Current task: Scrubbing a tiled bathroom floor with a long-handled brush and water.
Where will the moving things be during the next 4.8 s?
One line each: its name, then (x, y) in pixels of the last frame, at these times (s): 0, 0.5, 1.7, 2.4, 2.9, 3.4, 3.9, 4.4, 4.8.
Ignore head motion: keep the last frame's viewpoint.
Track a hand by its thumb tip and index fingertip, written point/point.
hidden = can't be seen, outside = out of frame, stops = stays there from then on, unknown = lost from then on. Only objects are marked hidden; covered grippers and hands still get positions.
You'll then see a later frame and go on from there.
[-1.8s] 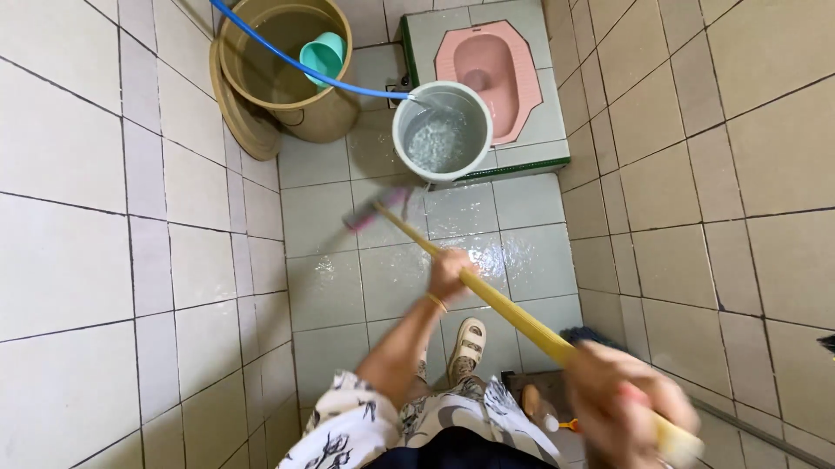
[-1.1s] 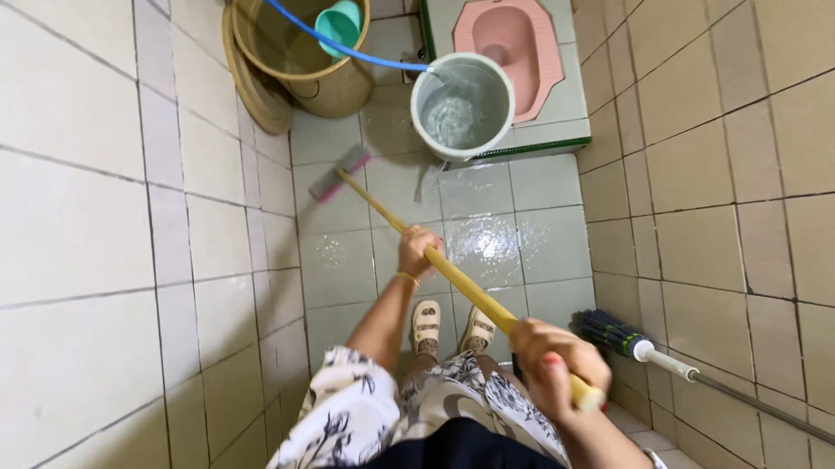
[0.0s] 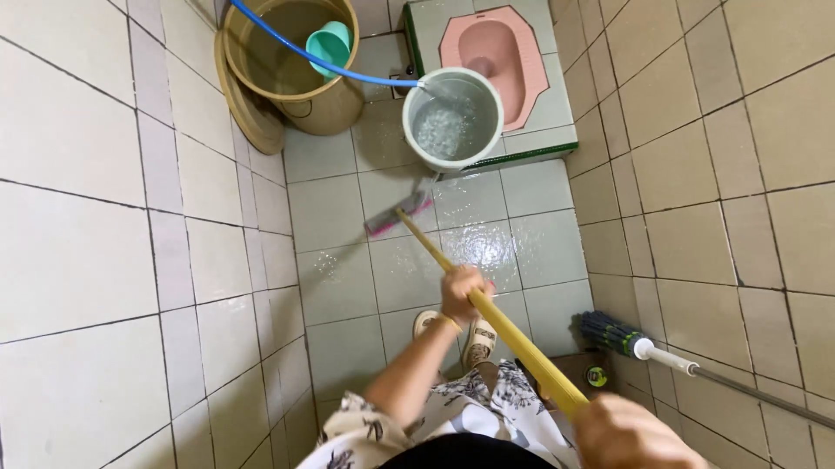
long yellow-handled floor brush with pink bristles: (485, 309) (387, 272) (323, 391) (365, 371) (303, 394) (317, 384) (354, 374) (283, 394) (270, 446)
left hand: (488, 275)/(477, 293) (428, 270)/(394, 234) outside outside outside outside outside outside outside
right hand: (602, 459)/outside (365, 364)/(372, 352) (368, 349)/(366, 350) (398, 329)/(408, 331) (341, 344)/(355, 342) (350, 334)/(365, 334) (388, 328)/(398, 332) (315, 340)/(329, 337) (313, 382)/(331, 379)

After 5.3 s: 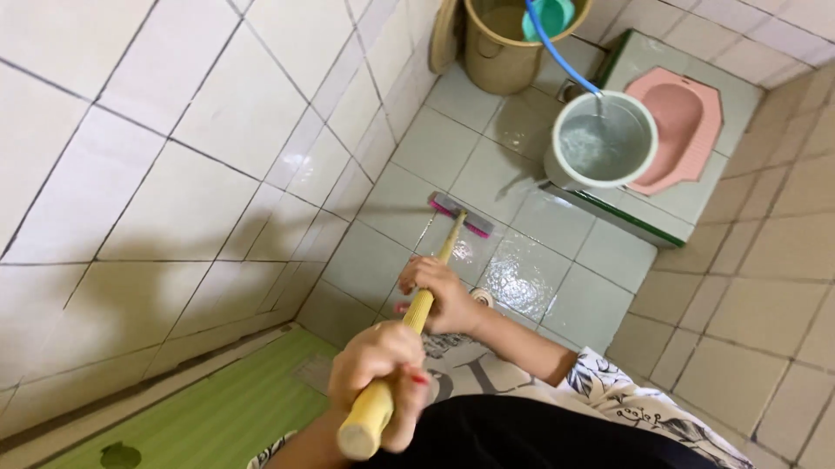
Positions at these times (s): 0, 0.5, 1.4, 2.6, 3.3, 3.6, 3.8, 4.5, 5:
long yellow-handled floor brush with pink bristles: (419, 309) (465, 276) (486, 270) (664, 329) (645, 337) (572, 286) (628, 339) (618, 341) (654, 369)
left hand: (419, 384)/(401, 378) (493, 360)/(484, 375) (526, 366)/(505, 375) (621, 329)/(613, 310) (613, 324)/(593, 322) (549, 274)/(543, 271) (589, 319)/(575, 320) (580, 318)/(570, 314) (608, 343)/(596, 338)
right hand: (397, 304)/(410, 292) (438, 256)/(456, 268) (458, 239)/(471, 257) (829, 464)/outside (831, 468)/outside (701, 374)/(670, 393) (827, 466)/outside outside outside

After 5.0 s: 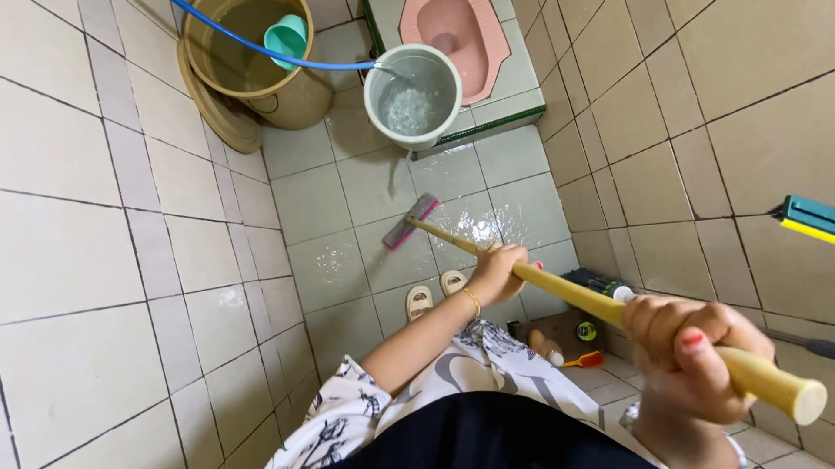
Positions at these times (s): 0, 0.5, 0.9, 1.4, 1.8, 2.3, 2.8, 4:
long yellow-handled floor brush with pink bristles: (535, 276) (508, 270) (451, 251) (457, 260) (516, 286) (485, 259) (431, 249) (385, 251)
left hand: (522, 261)/(510, 265) (495, 248)/(487, 258) (446, 224)/(432, 225) (454, 237)/(446, 250) (521, 270)/(506, 284) (483, 241)/(473, 257) (433, 229)/(427, 235) (387, 228)/(379, 225)
right hand: (682, 338)/(683, 366) (619, 335)/(614, 353) (520, 303)/(524, 319) (536, 309)/(539, 325) (656, 353)/(658, 368) (595, 308)/(588, 323) (495, 294)/(495, 310) (421, 291)/(429, 308)

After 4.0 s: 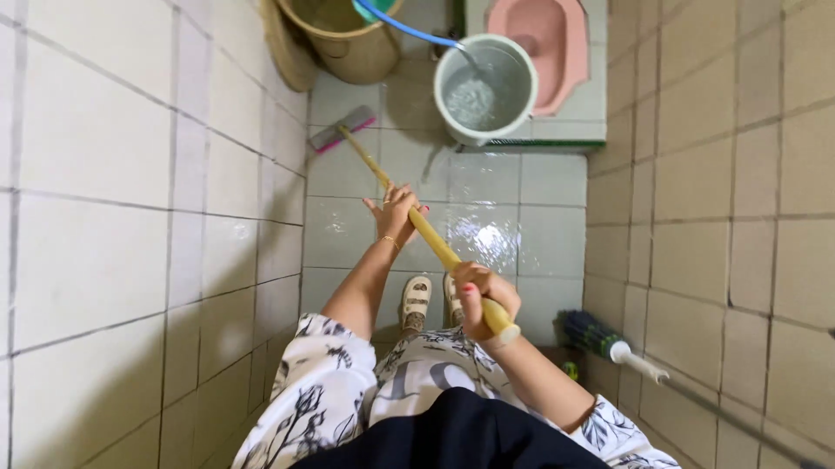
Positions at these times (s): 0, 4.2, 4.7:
long yellow-handled floor brush with pink bristles: (425, 231) (218, 286) (257, 308)
left hand: (426, 209)/(419, 204) (110, 451)/(121, 462) (210, 453)/(213, 442)
right hand: (465, 279)/(466, 299) (263, 260)/(268, 257) (260, 286)/(275, 287)

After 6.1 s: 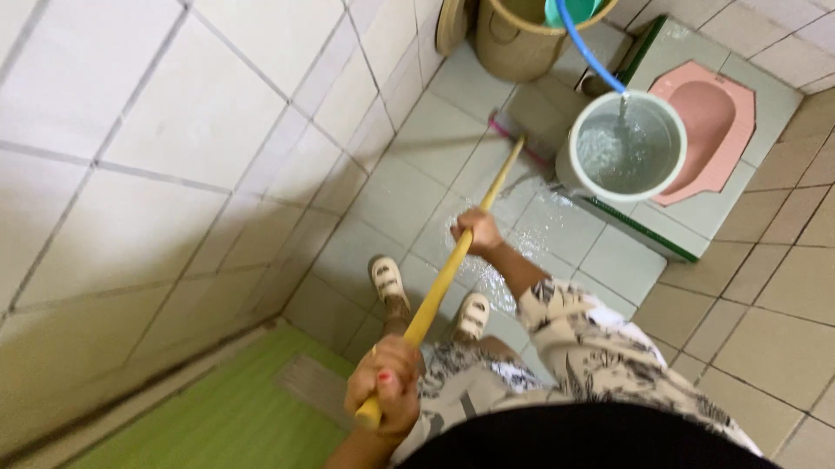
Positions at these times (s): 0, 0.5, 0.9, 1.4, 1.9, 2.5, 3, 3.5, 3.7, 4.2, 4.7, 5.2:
long yellow-handled floor brush with pink bristles: (457, 254) (430, 258) (423, 291) (499, 253) (655, 339) (697, 379) outside outside (699, 392) (726, 393) (745, 430) (792, 454)
left hand: (392, 379)/(398, 393) (363, 379)/(367, 386) (421, 461)/(404, 465) (597, 388)/(570, 364) (606, 325)/(599, 324) (653, 351)/(620, 341) (728, 451)/(700, 443) (747, 449)/(711, 443) (655, 360)/(624, 350) (663, 350)/(646, 351) (658, 361)/(648, 366) (756, 424)/(738, 425)
right hand: (451, 232)/(462, 239) (426, 231)/(438, 240) (413, 265)/(432, 272) (493, 302)/(521, 259) outside outside outside outside outside outside outside outside

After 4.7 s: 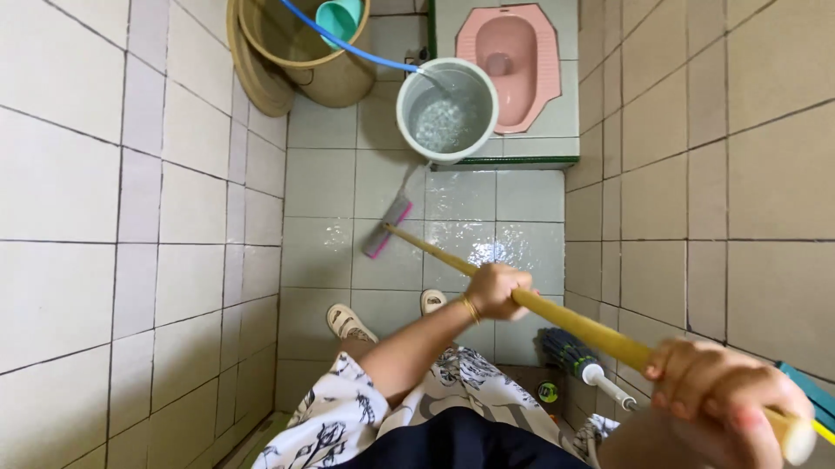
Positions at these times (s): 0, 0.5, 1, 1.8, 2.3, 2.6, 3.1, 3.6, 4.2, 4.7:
long yellow-handled floor brush with pink bristles: (532, 302) (560, 307) (483, 265) (494, 318) (433, 270) (458, 292) (466, 274) (443, 244) (312, 272) (273, 283)
left hand: (496, 269)/(491, 277) (555, 289)/(541, 298) (485, 255)/(471, 264) (512, 296)/(489, 310) (447, 256)/(432, 267) (480, 276)/(454, 291) (492, 266)/(468, 273) (459, 222)/(446, 230) (309, 375)/(284, 356) (163, 424)/(175, 431)
right hand: (643, 424)/(635, 432) (735, 403)/(760, 414) (623, 328)/(617, 345) (664, 444)/(654, 453) (529, 336)/(530, 352) (551, 405)/(590, 433) (565, 405)/(572, 416) (460, 337)/(481, 354) (326, 277)/(317, 244) (310, 262)/(322, 263)

